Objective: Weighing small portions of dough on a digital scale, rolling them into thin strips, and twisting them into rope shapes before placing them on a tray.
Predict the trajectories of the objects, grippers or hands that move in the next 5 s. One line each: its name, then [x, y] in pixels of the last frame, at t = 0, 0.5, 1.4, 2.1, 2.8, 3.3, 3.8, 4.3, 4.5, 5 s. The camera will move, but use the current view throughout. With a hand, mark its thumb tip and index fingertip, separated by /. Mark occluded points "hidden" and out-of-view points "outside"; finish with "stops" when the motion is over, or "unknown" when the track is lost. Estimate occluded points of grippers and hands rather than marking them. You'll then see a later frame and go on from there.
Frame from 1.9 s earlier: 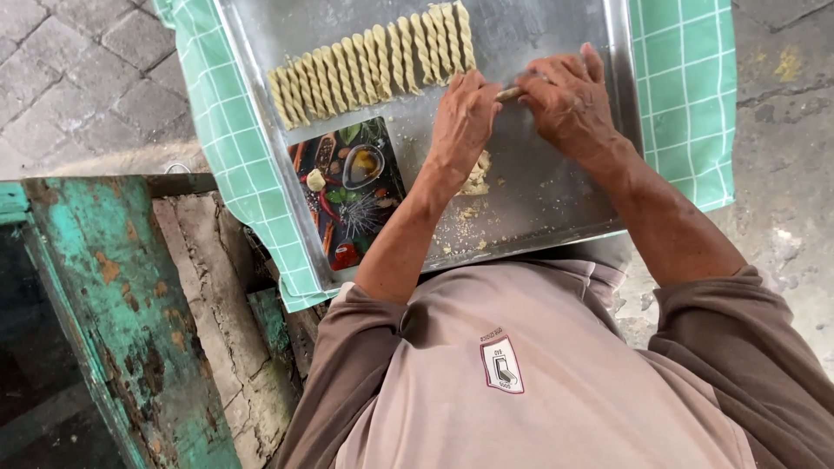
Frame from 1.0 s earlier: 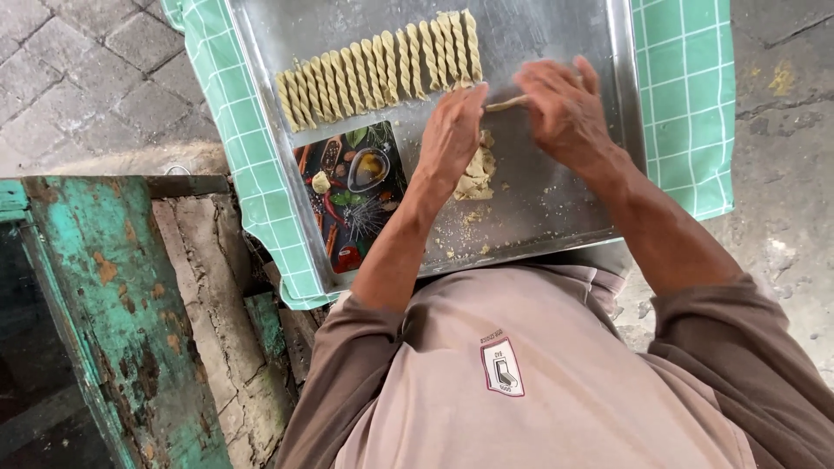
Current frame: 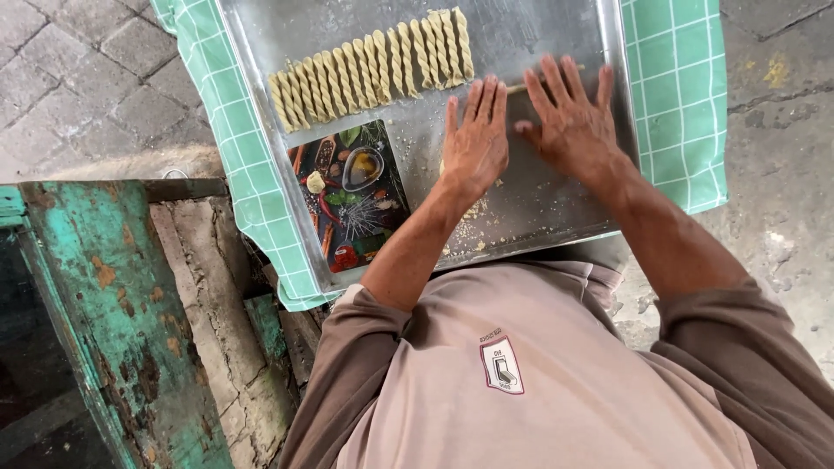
thin dough strip: [532, 85] [535, 91] [529, 93] [530, 96] [522, 92] [527, 101] [529, 105] [530, 110] [540, 103] [535, 102]
left hand: [481, 135]/[501, 85] [486, 133]/[498, 90] [501, 191]/[492, 150] [514, 190]/[495, 172] [505, 182]/[504, 179] [527, 203]/[520, 173] [251, 187]/[275, 163] [272, 165]/[275, 149] [274, 160]/[269, 146] [392, 125]/[355, 73]
right hand: [512, 123]/[529, 71] [517, 141]/[533, 88] [525, 128]/[524, 92] [526, 129]/[530, 90] [483, 136]/[501, 83] [497, 151]/[504, 98] [481, 143]/[509, 88] [501, 88]/[502, 48] [528, 128]/[520, 107] [504, 125]/[500, 99]

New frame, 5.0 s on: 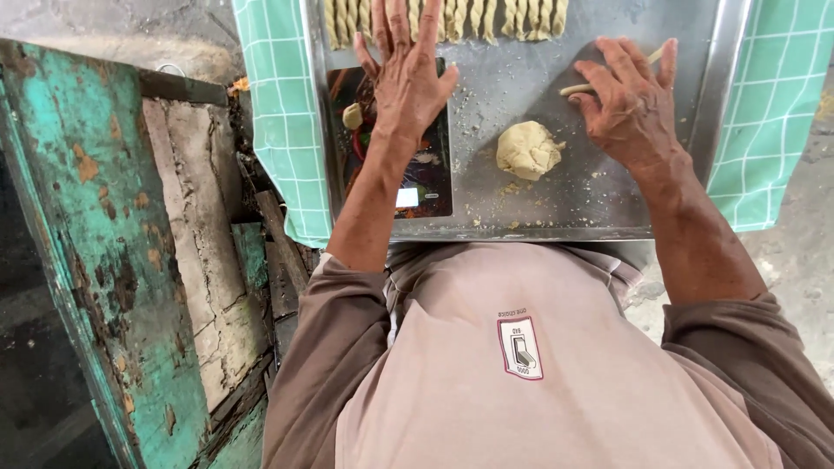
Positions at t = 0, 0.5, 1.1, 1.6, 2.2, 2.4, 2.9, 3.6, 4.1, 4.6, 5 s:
thin dough strip: [618, 77] [620, 66] [626, 61] [635, 26] [637, 65] [635, 65] [636, 63] [636, 63] [636, 63] [629, 73] [623, 80]
left hand: [451, 65]/outside [327, 42]/[302, 12] [299, 80]/[295, 45] [325, 88]/[337, 67] [341, 85]/[338, 62] [336, 88]/[335, 62] [326, 84]/[334, 56] [326, 86]/[332, 56] [306, 93]/[309, 55] stops
right hand: [577, 95]/[582, 64] [575, 89]/[588, 43] [574, 96]/[602, 41] [586, 23]/outside [578, 74]/[610, 17] [567, 64]/[574, 40] [436, 58]/[439, 62] [442, 50]/[447, 69] [584, 86]/[588, 67] unknown

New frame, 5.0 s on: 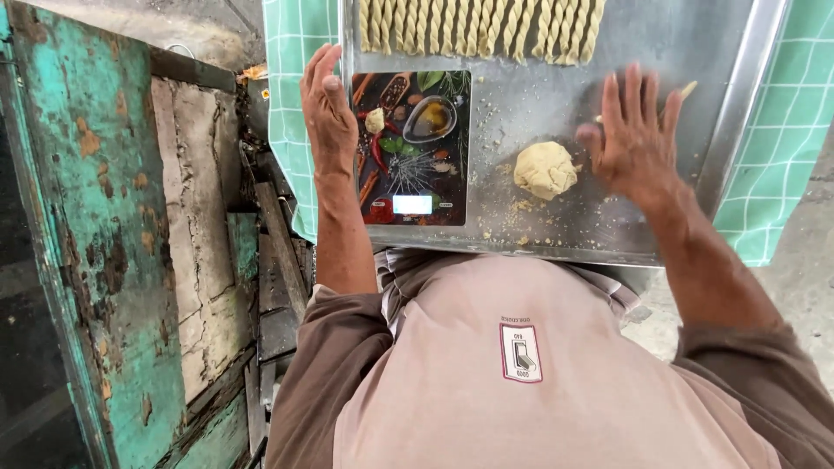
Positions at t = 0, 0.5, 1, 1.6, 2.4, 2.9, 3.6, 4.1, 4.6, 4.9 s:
thin dough strip: [645, 109] [654, 116] [707, 62] [625, 101] [629, 69] [620, 102] [625, 95] [627, 70] stops
small dough portion: [374, 121] [374, 121] [374, 121] [374, 121] [374, 121] [374, 121] [374, 121] [391, 118] [412, 115] [487, 131]
left hand: [331, 83]/[340, 48] [330, 84]/[333, 42] [333, 86]/[335, 45] [332, 80]/[339, 49] [330, 90]/[326, 45] [333, 93]/[328, 51] [332, 92]/[331, 49] [388, 106]/[368, 83] [413, 114]/[416, 102] [489, 138]/[493, 122]
right hand: [582, 125]/[612, 73] [619, 121]/[624, 129] [721, 42]/[729, 42] [645, 95]/[655, 102] [613, 71]/[660, 2] [598, 137]/[645, 79] [598, 131]/[650, 70] [599, 89]/[643, 10] [587, 102]/[582, 77] [493, 137]/[489, 124]

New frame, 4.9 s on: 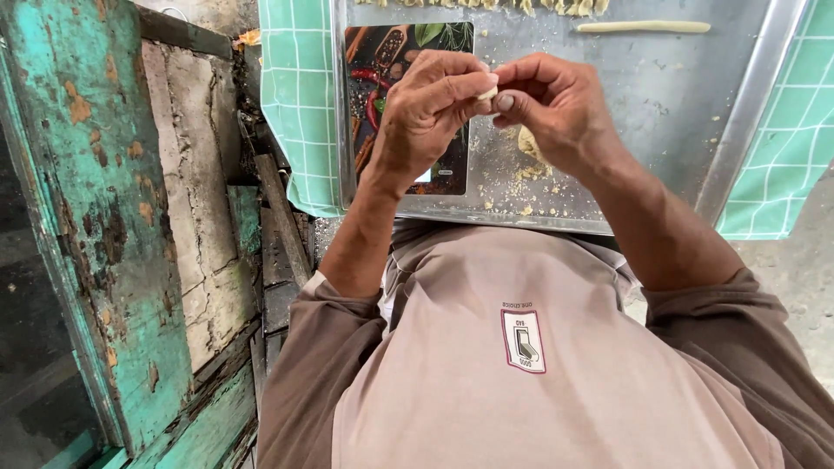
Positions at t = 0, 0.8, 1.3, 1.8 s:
small dough portion: [487, 91] [389, 66] [373, 77] [373, 77]
tiny dough bit: hidden [525, 118] [487, 130] [487, 130]
left hand: [490, 99]/[494, 80] [394, 71]/[391, 60] [335, 64]/[317, 18] [332, 69]/[319, 26]
right hand: [494, 98]/[490, 84] [490, 120]/[498, 120] [622, 16]/outside unknown

